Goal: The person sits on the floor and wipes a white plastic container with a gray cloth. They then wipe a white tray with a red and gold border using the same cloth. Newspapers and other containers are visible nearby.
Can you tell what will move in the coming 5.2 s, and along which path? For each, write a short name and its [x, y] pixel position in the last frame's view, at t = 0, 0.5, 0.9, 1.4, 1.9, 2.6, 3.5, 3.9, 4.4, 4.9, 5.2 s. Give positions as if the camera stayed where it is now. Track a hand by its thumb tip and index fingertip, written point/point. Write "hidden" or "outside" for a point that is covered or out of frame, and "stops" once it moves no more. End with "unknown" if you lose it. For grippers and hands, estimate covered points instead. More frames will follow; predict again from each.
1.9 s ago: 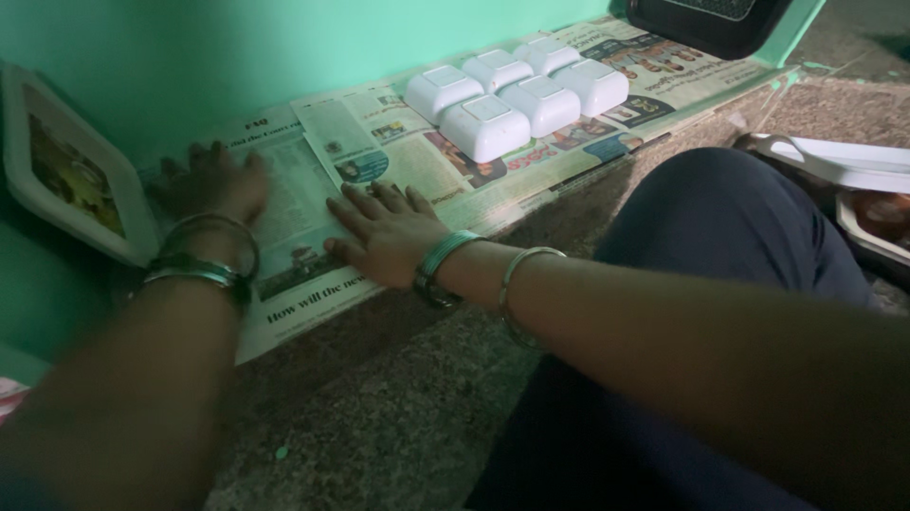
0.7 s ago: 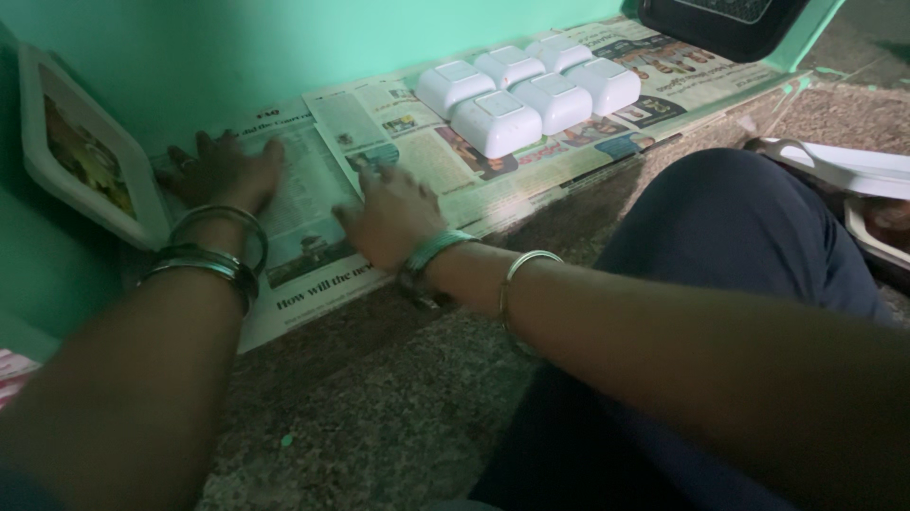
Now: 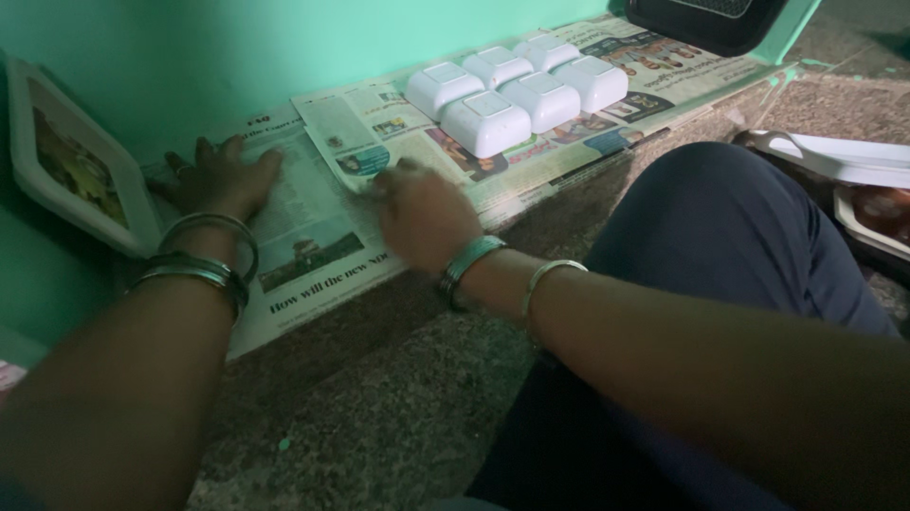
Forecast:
newspaper sheet with colorful pictures: [434, 149] [415, 128] [428, 150] [429, 148] stops
left hand: [279, 156]/[237, 137] [269, 157]/[234, 145] [267, 152]/[241, 142] [270, 149]/[249, 135] [380, 135]/[380, 137] [449, 183]/[437, 162] [711, 83]/[715, 60] outside outside outside outside
right hand: [369, 198]/[380, 188] [407, 156]/[397, 143] [371, 199]/[369, 202] [348, 205]/[373, 233] [420, 182]/[432, 184] [450, 223]/[462, 213] [722, 115]/[767, 69] outside outside outside outside

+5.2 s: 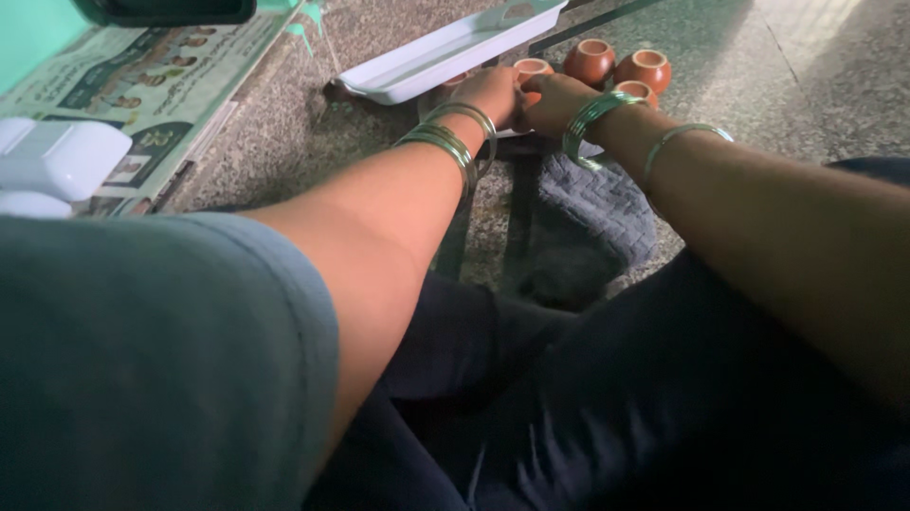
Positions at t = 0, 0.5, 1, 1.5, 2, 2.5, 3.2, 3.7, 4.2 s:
white tray with red and gold border: [452, 53] [452, 53] [458, 49] [453, 57] [453, 47] outside [497, 27] [460, 87] [467, 167]
left hand: [525, 103]/[514, 86] [498, 57]/[505, 53] [368, 64]/[365, 66] [369, 73]/[376, 74] [374, 66]/[382, 63] [384, 17]/[404, 10] outside/[338, 1] [246, 22]/[311, 7] [293, 98]/[346, 100]
right hand: [521, 116]/[519, 99] [520, 120]/[526, 89] [533, 178]/[570, 145] [545, 236]/[581, 219] [548, 183]/[561, 183] outside/[620, 6] [676, 19]/[645, 13] [693, 9]/outside [653, 72]/[619, 75]

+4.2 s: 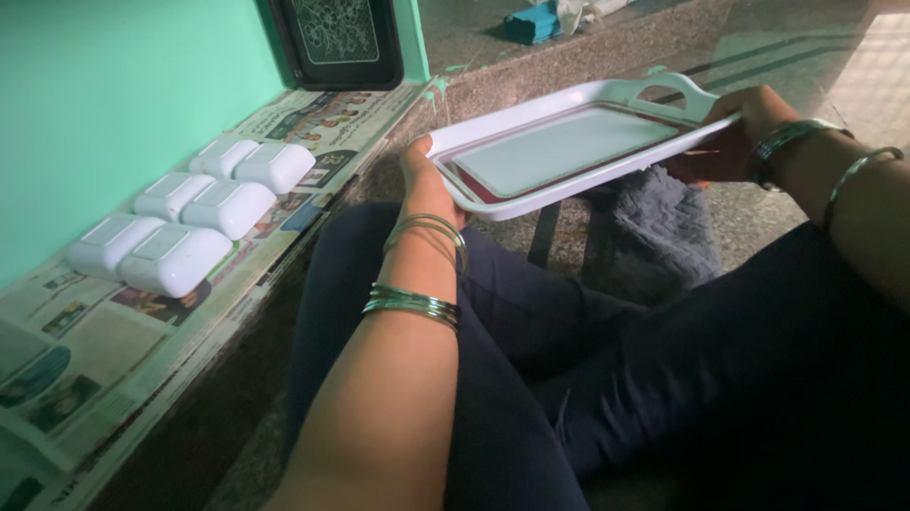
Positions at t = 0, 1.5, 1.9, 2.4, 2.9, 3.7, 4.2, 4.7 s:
white tray with red and gold border: [566, 146] [567, 129] [531, 143] [498, 119] [490, 126] [483, 114] [512, 102] [503, 106]
gray cloth: [657, 234] [657, 234] [657, 234] [626, 221] [659, 169] [648, 128] [562, 116] [484, 105]
left hand: [424, 136]/[457, 140] [430, 124]/[452, 118] [424, 116]/[443, 116] [417, 95]/[414, 98] [422, 89]/[403, 99] [410, 86]/[401, 96] [403, 96]/[423, 89] [402, 101]/[427, 94]
right hand: [708, 113]/[681, 118] [708, 97]/[693, 114] [668, 145]/[661, 172] [619, 237]/[651, 223] [664, 131]/[678, 137] [713, 75]/[695, 73] unknown

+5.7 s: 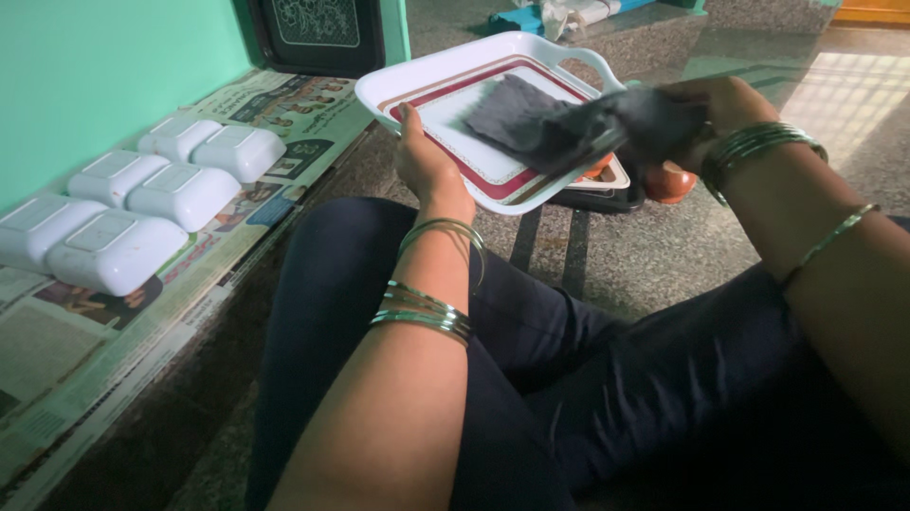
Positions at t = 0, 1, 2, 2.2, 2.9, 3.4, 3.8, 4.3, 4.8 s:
white tray with red and gold border: [498, 121] [519, 118] [556, 116] [566, 114] [577, 122] [582, 134] [573, 124] [571, 143] [584, 143]
gray cloth: [583, 125] [513, 111] [570, 143] [553, 158] [537, 156] [548, 163] [587, 164] [571, 169] [583, 164]
left hand: [401, 104]/[427, 102] [408, 102]/[438, 95] [419, 96]/[459, 82] [427, 96]/[468, 88] [434, 95]/[474, 88] [448, 100]/[490, 91] [449, 91]/[494, 88] [447, 106]/[484, 103] [447, 108]/[490, 105]
right hand: [667, 80]/[659, 92] [593, 116]/[615, 79] [531, 119]/[539, 72] [486, 131]/[486, 85] [474, 135]/[464, 95] [487, 125]/[482, 85] [524, 114]/[524, 75] [518, 126]/[523, 87] [533, 130]/[541, 93]

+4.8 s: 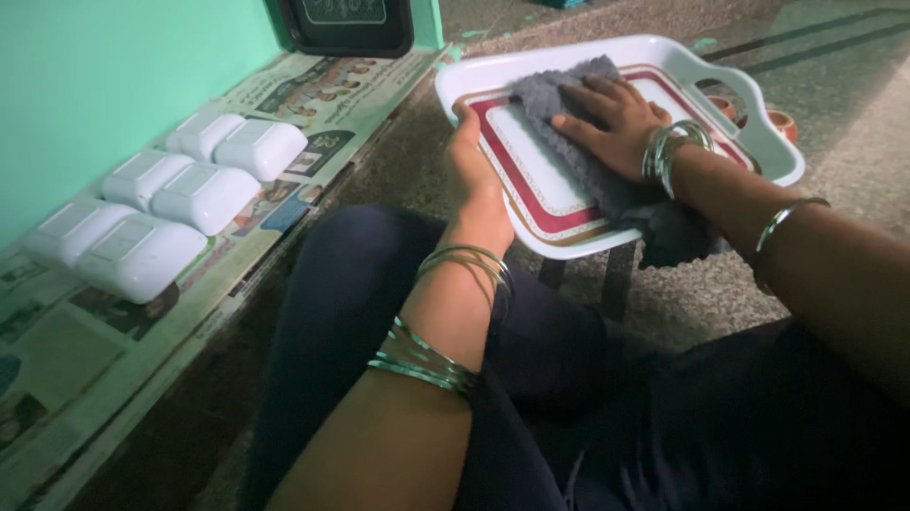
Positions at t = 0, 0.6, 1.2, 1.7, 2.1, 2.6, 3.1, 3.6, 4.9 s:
gray cloth: [611, 163] [607, 176] [605, 178] [572, 166] [583, 161] [674, 145] [596, 160] [598, 171] [625, 164]
right hand: [556, 126]/[567, 82] [558, 139]/[569, 99] [557, 142]/[571, 103] [503, 167]/[501, 110] [515, 134]/[516, 85] [624, 87]/[649, 56] [542, 117]/[564, 71] [535, 158]/[499, 122] [553, 121]/[569, 76]

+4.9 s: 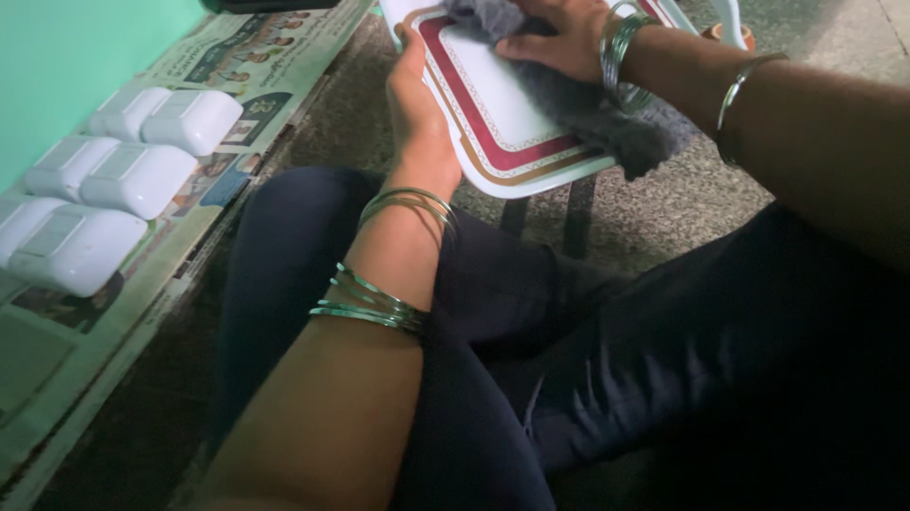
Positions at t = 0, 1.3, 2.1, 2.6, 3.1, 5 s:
white tray with red and gold border: [555, 64] outside outside outside [563, 19] [471, 102]
gray cloth: [583, 92] [567, 17] [534, 38] outside [702, 31] hidden
left hand: [401, 31]/[454, 21] outside outside outside outside [313, 74]/[352, 49]
right hand: [503, 51]/outside [469, 15]/outside [431, 39]/outside outside outside unknown

